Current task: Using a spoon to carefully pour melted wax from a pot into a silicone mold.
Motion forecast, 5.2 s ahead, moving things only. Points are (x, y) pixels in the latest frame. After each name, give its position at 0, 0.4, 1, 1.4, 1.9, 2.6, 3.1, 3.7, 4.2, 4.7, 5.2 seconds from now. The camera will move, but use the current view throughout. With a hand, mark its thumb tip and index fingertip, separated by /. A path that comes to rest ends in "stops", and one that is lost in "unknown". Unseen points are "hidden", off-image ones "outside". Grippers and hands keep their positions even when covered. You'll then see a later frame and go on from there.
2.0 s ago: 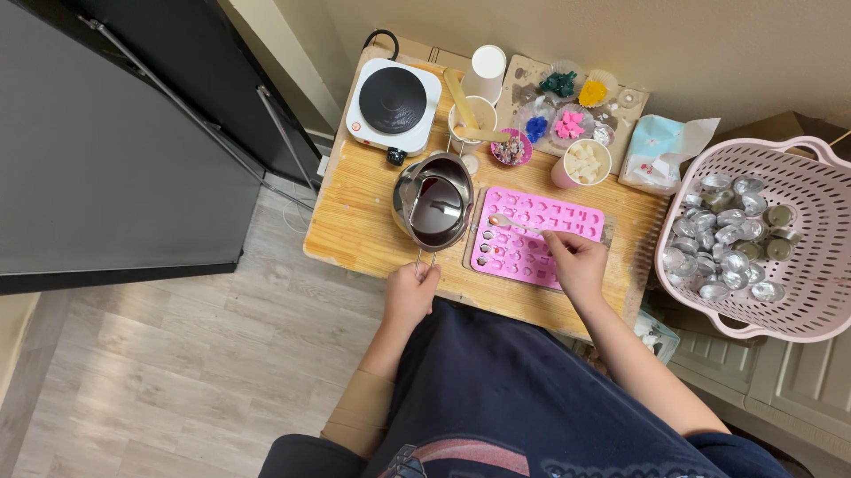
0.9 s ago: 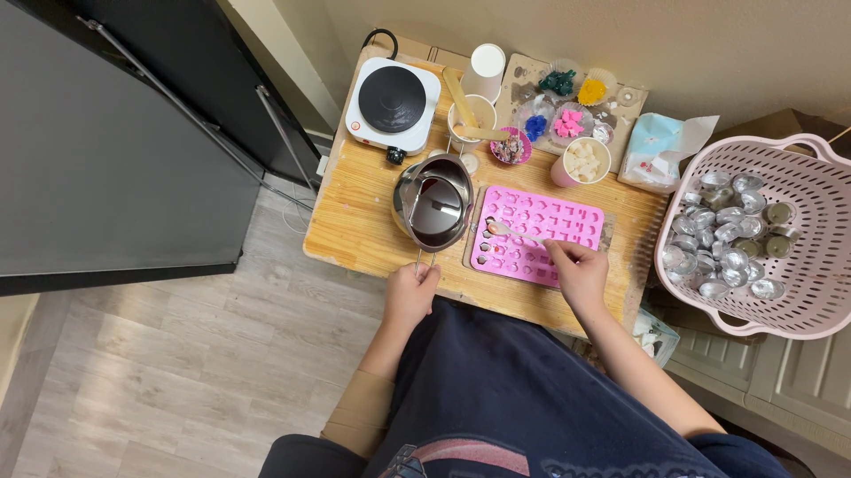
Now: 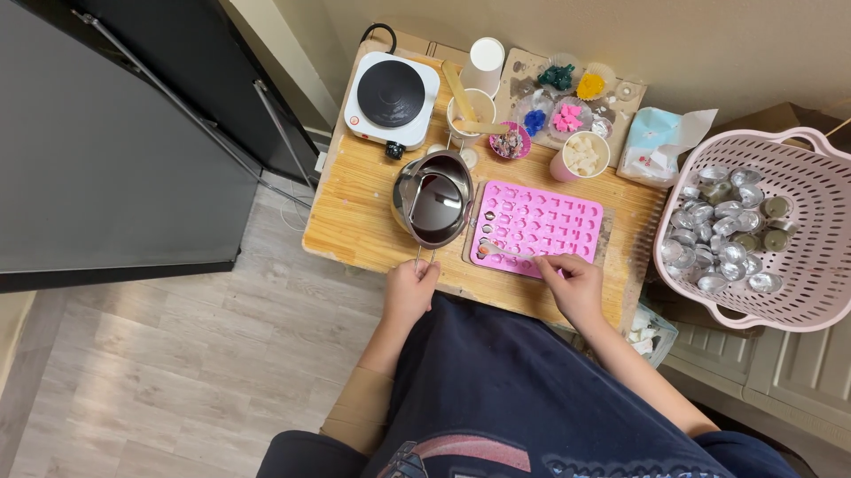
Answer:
stainless steel melting pot: (433, 200) (433, 199) (435, 202) (435, 201) (437, 201) (438, 200) (449, 199) (450, 201) (451, 200) (439, 197) (435, 197)
small clear plastic spoon: (513, 255) (513, 255) (522, 224) (523, 224) (521, 213) (529, 206) (495, 206) (488, 211) (492, 211) (517, 211) (528, 212)
right hand: (539, 262)/(539, 259) (539, 262)/(540, 260) (547, 233)/(548, 231) (547, 234)/(548, 231) (544, 224)/(546, 220) (556, 219)/(556, 217) (522, 214)/(523, 212) (522, 215)/(517, 223) (527, 216)/(522, 223) (552, 216)/(548, 228) (558, 219)/(554, 229)

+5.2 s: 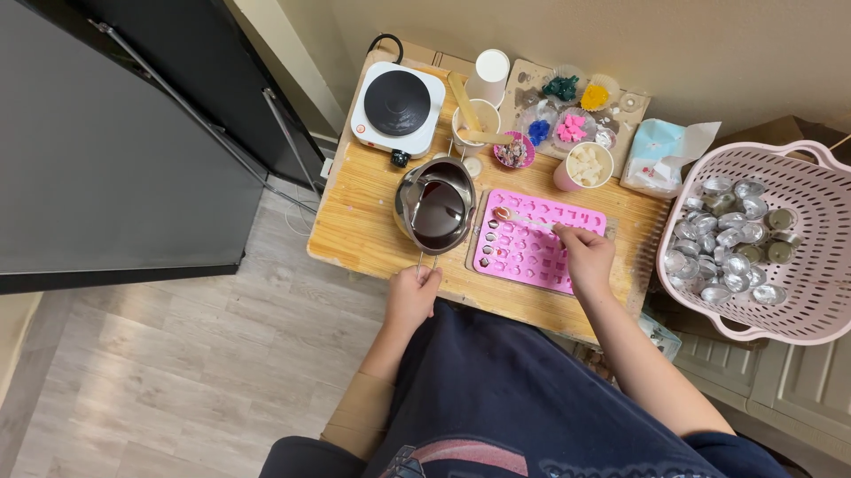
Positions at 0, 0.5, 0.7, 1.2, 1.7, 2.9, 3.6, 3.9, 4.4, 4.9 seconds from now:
small clear plastic spoon: (528, 222) (527, 222) (526, 221) (524, 220) (522, 220) (496, 217) (525, 216) stops
right hand: (558, 228)/(554, 238) (555, 227)/(552, 235) (553, 226)/(551, 234) (547, 226)/(548, 227) (540, 230)/(542, 230) (524, 224)/(525, 225) (558, 222)/(553, 232) (556, 223)/(552, 232) (552, 223)/(552, 226) (549, 224)/(549, 226)

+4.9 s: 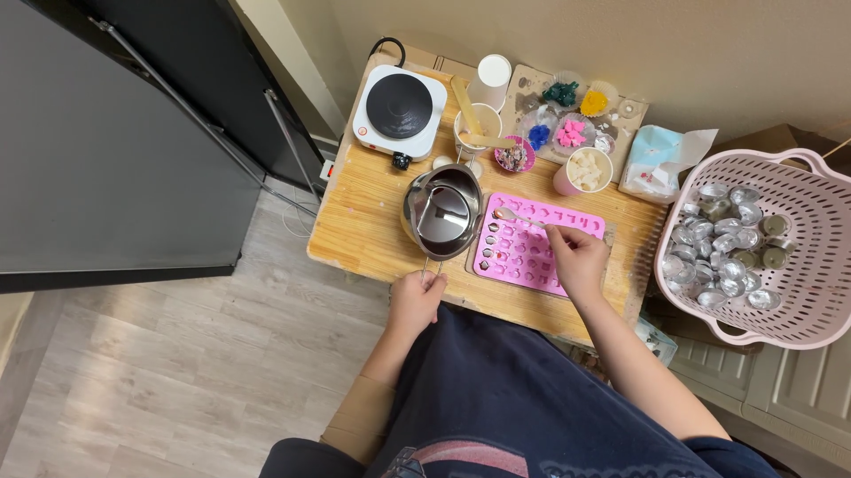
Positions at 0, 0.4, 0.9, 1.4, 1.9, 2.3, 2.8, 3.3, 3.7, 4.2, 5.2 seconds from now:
small clear plastic spoon: (527, 220) (527, 220) (527, 221) (523, 218) (501, 221) (495, 225) (511, 221) (532, 211) stops
right hand: (550, 228)/(550, 229) (548, 229)/(549, 228) (552, 229)/(552, 232) (559, 225)/(556, 231) (527, 224)/(527, 226) (529, 225)/(526, 237) (547, 225)/(543, 229) (566, 216)/(562, 228) (566, 215)/(562, 227) (561, 214)/(559, 224) (551, 221)/(552, 221)

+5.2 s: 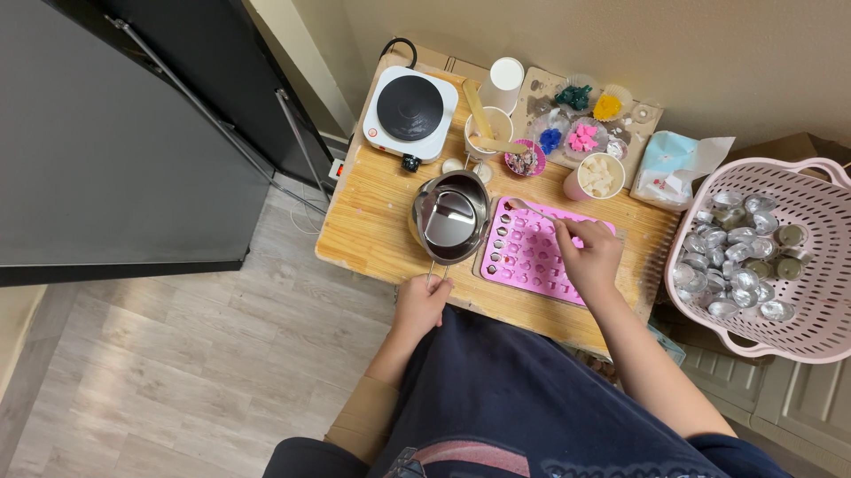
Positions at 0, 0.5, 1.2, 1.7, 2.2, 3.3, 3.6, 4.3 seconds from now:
small clear plastic spoon: (537, 212) (516, 217) (505, 224) (531, 216) (541, 215) (538, 216) (541, 215) (551, 221)
right hand: (558, 224)/(559, 224) (543, 229)/(544, 227) (538, 227)/(534, 236) (566, 224)/(562, 235) (572, 220)/(568, 231) (567, 222)/(565, 232) (572, 222)/(569, 231) (575, 230)/(577, 231)

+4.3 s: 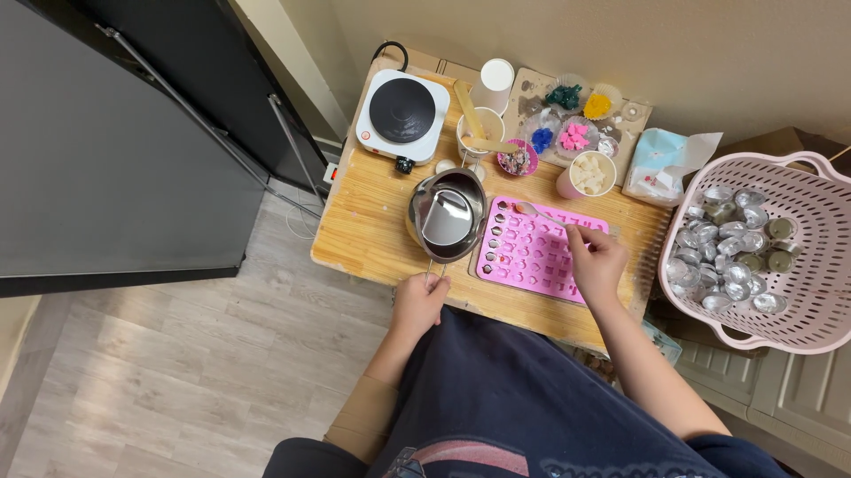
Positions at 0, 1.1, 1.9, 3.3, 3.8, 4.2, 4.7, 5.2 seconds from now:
stainless steel melting pot: (448, 216) (466, 215) (473, 216) (452, 214) (453, 214) (453, 214) (457, 216) (468, 216)
small clear plastic spoon: (545, 219) (527, 220) (511, 225) (549, 220) (547, 217) (545, 216) (544, 215) (523, 220)
left hand: (448, 277)/(445, 297) (466, 277)/(458, 298) (471, 277)/(460, 299) (452, 274)/(447, 296) (452, 275)/(447, 298) (453, 275)/(446, 298) (455, 276)/(450, 299) (466, 278)/(456, 300)
right hand: (570, 228)/(571, 228) (557, 232)/(557, 231) (542, 227)/(540, 236) (579, 226)/(574, 234) (574, 222)/(574, 227) (568, 223)/(572, 223) (566, 229)/(569, 228) (553, 232)/(556, 232)

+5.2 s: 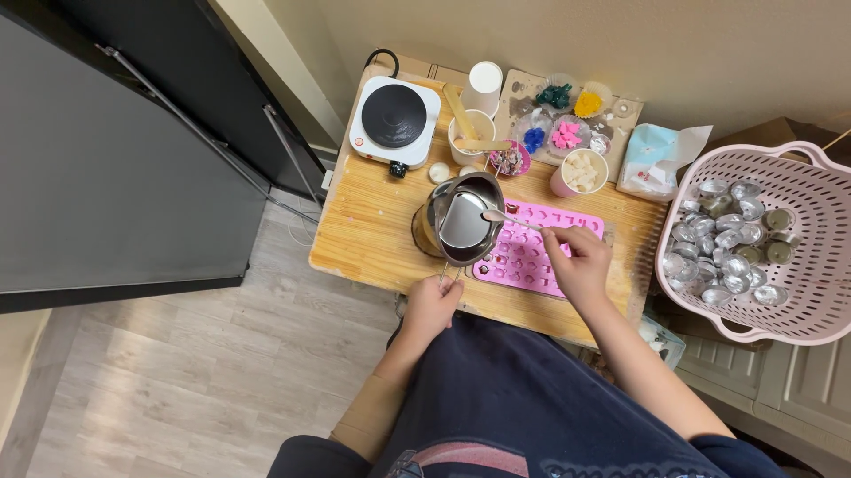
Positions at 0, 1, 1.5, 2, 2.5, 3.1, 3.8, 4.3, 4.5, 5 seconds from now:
small clear plastic spoon: (516, 222) (524, 223) (541, 219) stops
right hand: (546, 232)/(549, 232) (560, 228)/(554, 234) (572, 226)/(568, 235) (571, 223)/(567, 232) (568, 222)/(567, 230) (568, 223)/(569, 229) (569, 225)/(569, 229) (566, 227)/(570, 227) stops

